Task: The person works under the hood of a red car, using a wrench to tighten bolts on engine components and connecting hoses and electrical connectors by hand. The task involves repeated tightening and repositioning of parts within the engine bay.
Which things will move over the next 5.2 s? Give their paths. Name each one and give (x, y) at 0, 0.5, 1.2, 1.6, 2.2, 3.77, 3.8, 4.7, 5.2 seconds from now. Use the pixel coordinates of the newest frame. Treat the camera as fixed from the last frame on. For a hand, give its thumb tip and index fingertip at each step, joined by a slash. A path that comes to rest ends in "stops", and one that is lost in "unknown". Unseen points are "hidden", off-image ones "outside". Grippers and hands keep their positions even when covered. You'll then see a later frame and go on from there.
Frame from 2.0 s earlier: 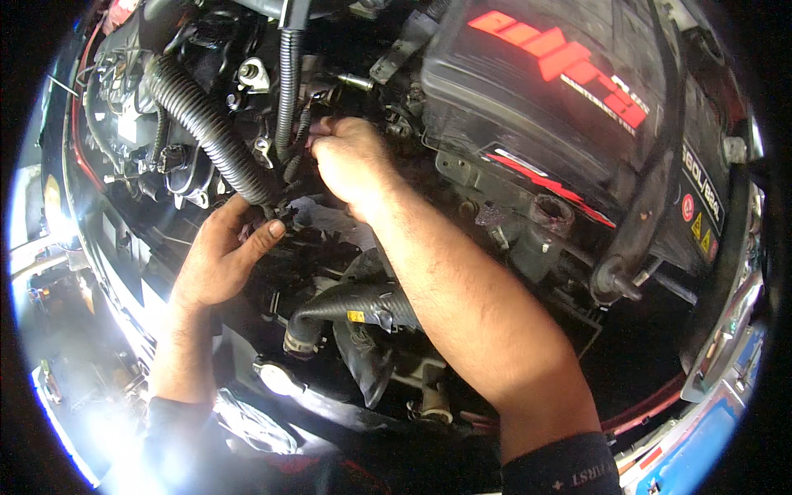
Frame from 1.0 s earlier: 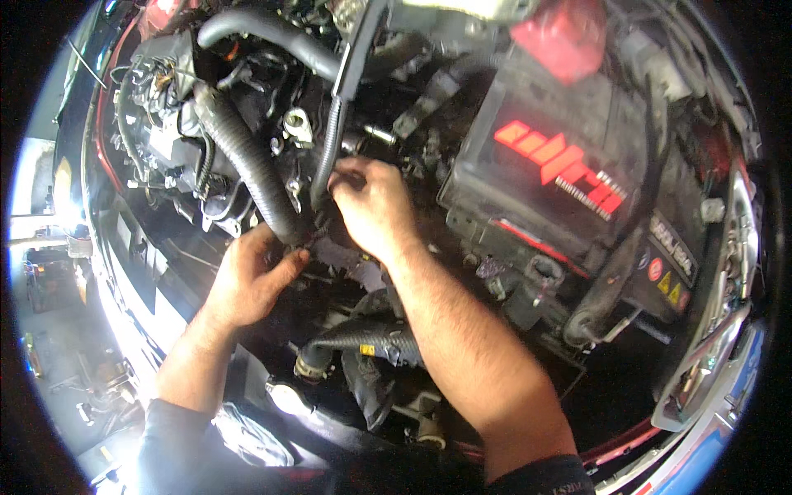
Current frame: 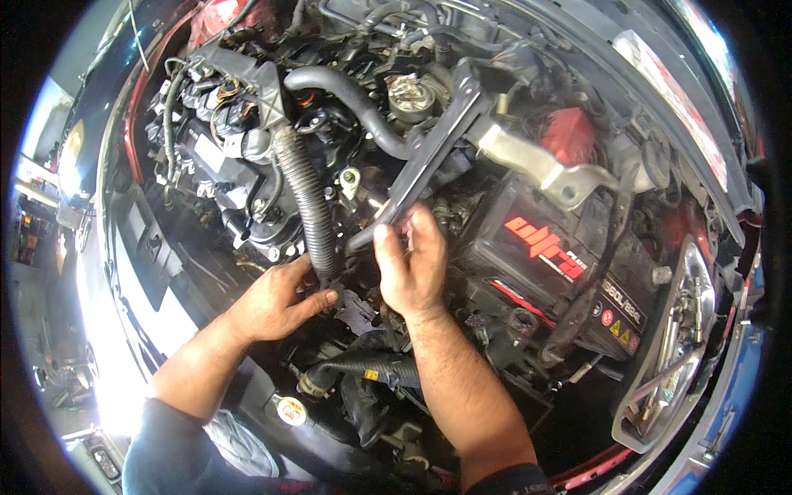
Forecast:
thick corrugated wiring harness: (311, 204) (317, 199) (359, 184) (363, 183) (355, 184) (289, 188) (285, 184) (297, 189) (304, 193)
black cable channel with metal bracket: (436, 146) (418, 156) (418, 156) (418, 156) (418, 156) hidden hidden hidden hidden
left hand: (332, 298)/(323, 269) (319, 302)/(317, 254) (281, 280)/(285, 273) (284, 268)/(291, 259) (278, 272)/(290, 262) (266, 271)/(268, 263) (266, 271)/(268, 264) (269, 276)/(269, 267) (269, 276)/(274, 272)
right hand: (377, 230)/(379, 220) (401, 236)/(395, 225) (381, 271)/(381, 255) (370, 272)/(374, 255) (378, 265)/(378, 249) (381, 234)/(383, 235) (380, 233)/(384, 233) (368, 239)/(382, 223) (375, 235)/(380, 219)

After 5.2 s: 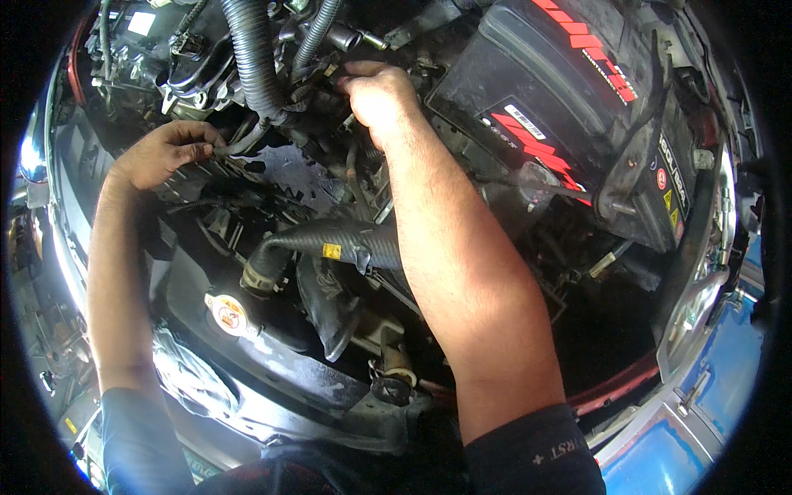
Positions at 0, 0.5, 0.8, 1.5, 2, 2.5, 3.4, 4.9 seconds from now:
thick corrugated wiring harness: (251, 47) (256, 47) (261, 46) (264, 45) (263, 46) (268, 47) (276, 44) (314, 1)
left hand: (209, 150)/(217, 147) (208, 150)/(215, 148) (206, 151)/(216, 146) (304, 133)/(276, 124) (303, 130)/(276, 119) (303, 131)/(286, 110) (303, 132)/(287, 114) (272, 151)/(275, 146)
right hand: (339, 87)/(347, 73) (342, 84)/(346, 78) (342, 77)/(344, 78) (339, 85)/(349, 68) (344, 91)/(351, 68) (333, 89)/(356, 67) (340, 101)/(353, 89) (342, 138)/(351, 131)

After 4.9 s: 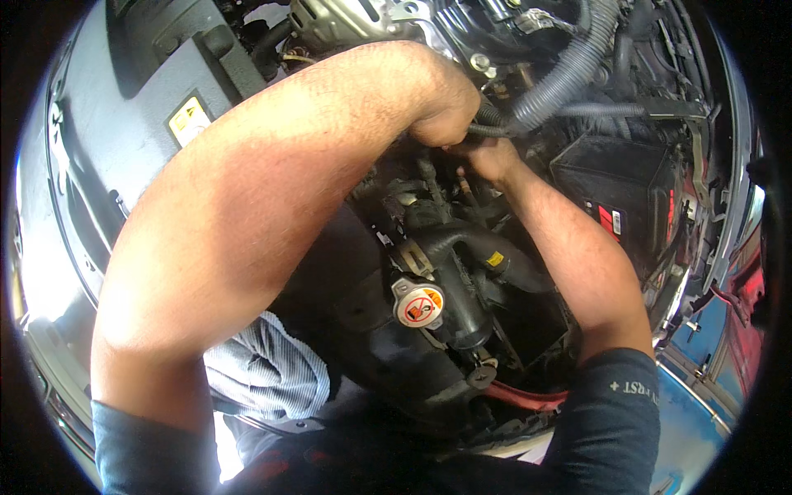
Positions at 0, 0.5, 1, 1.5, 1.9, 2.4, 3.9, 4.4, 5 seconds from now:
thick corrugated wiring harness: (574, 68) (537, 66) (489, 36) (492, 38) (489, 41) (491, 34) (516, 45) (523, 45) (500, 35)
left hand: (440, 134)/(426, 125) (466, 152)/(425, 127) (460, 153)/(412, 123) (449, 150)/(415, 123) (448, 150)/(412, 125) (448, 148)/(414, 122) (462, 151)/(431, 132) stops
right hand: (443, 139)/(443, 133) (443, 132)/(437, 128) (497, 82)/(492, 96) (527, 86)/(522, 81) (536, 77)/(524, 82) (537, 70)/(529, 86) (540, 87)/(553, 105) (523, 85)/(524, 95) (484, 93)/(479, 97)

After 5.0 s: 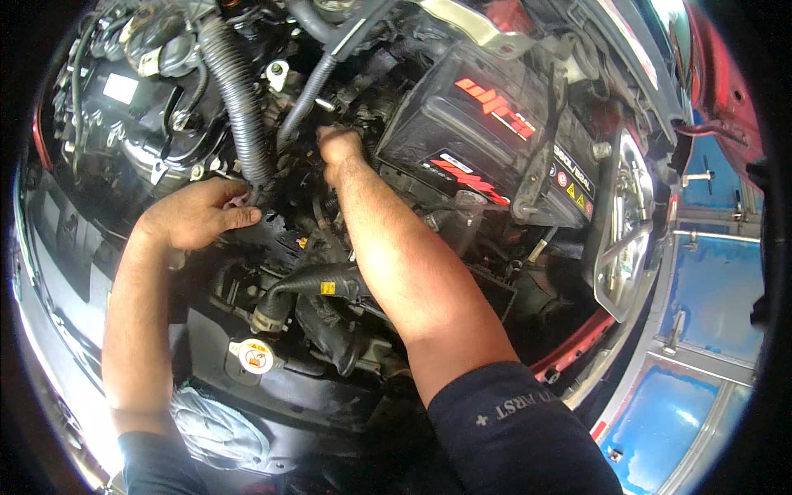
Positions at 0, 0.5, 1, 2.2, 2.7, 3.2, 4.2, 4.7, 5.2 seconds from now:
thick corrugated wiring harness: (241, 105) (223, 115) (236, 111) (229, 110) (221, 113) (223, 113) (217, 108) (213, 108) (208, 112)
black electrical connector with yellow insert: (301, 156) (301, 156) (301, 156) (311, 179) (309, 141) (304, 144) (299, 134) (307, 145) (305, 143)
left hand: (259, 216)/(247, 201) (258, 218)/(243, 212) (258, 219)/(240, 215) (251, 224)/(238, 194) (271, 200)/(253, 181) (268, 197)/(254, 182) (267, 199)/(256, 177) (257, 198)/(244, 183) (264, 196)/(250, 187)
right hand: (316, 129)/(322, 131) (295, 173)/(302, 152) (329, 155)/(337, 137) (316, 186)/(315, 184) (294, 151)/(299, 136) (297, 153)/(305, 130) (281, 141)/(292, 136) (294, 136)/(294, 135) (288, 134)/(287, 131)

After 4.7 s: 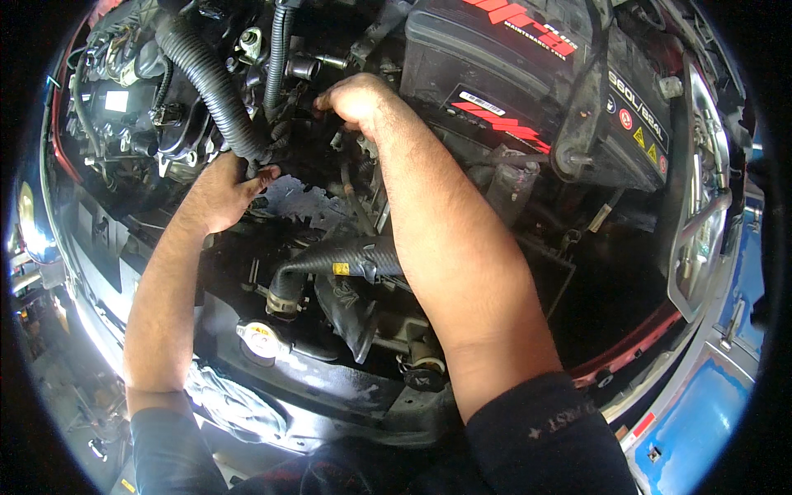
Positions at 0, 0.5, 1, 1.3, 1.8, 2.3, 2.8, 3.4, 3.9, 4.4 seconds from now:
thick corrugated wiring harness: (217, 92) (210, 97) (213, 93) (216, 91) (219, 92) (224, 92) (236, 97) (245, 104) stops
black electrical connector with yellow insert: (317, 108) (308, 107) (309, 110) (310, 112) (311, 115) (325, 117) (334, 132) (345, 162) (337, 165) (352, 165)
left hand: (272, 171)/(261, 157) (279, 169)/(266, 161) (276, 193)/(250, 180) (275, 180)/(246, 188) (269, 176)/(252, 188) (267, 178)/(250, 191) (270, 175)/(253, 192) (276, 204)/(259, 204) (334, 188)/(315, 173) (346, 159)/(353, 169)
right hand: (312, 102)/(314, 100) (306, 101)/(306, 98) (327, 92)/(328, 99) (326, 113)/(335, 112) (307, 114)/(314, 108) (323, 103)/(323, 104) (326, 119)/(336, 133) (350, 171)/(341, 155) (350, 175)/(342, 156) (364, 170)/(349, 151)

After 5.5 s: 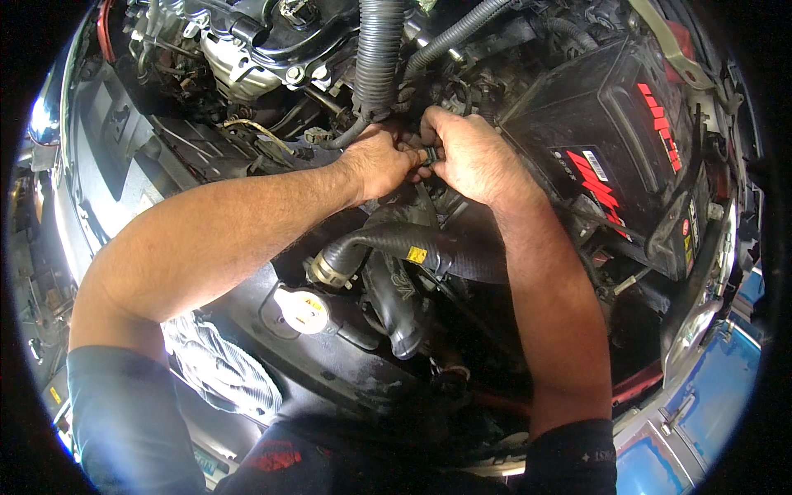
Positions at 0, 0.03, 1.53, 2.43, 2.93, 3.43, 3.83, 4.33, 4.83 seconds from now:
thick corrugated wiring harness: (379, 49) (379, 49) (379, 49) (379, 49) (379, 49) (379, 49) (379, 49) (379, 49) outside
black electrical connector with yellow insert: (428, 155) (428, 154) (435, 138) (431, 131) (431, 141) (421, 146) (425, 129) (422, 89) hidden
left hand: (425, 153)/(420, 156) (426, 154)/(421, 157) (433, 148)/(419, 132) (437, 143)/(413, 135) (425, 145)/(419, 145) (404, 152)/(404, 152) (417, 141)/(425, 149) (444, 156)/(470, 111) (391, 108)/(423, 77)
right hand: (434, 164)/(431, 136) (435, 163)/(431, 135) (442, 147)/(453, 134) (443, 139)/(453, 132) (447, 140)/(439, 142) (432, 153)/(426, 145) (431, 143)/(419, 124) (386, 91)/(406, 87) (391, 92)/(397, 80)

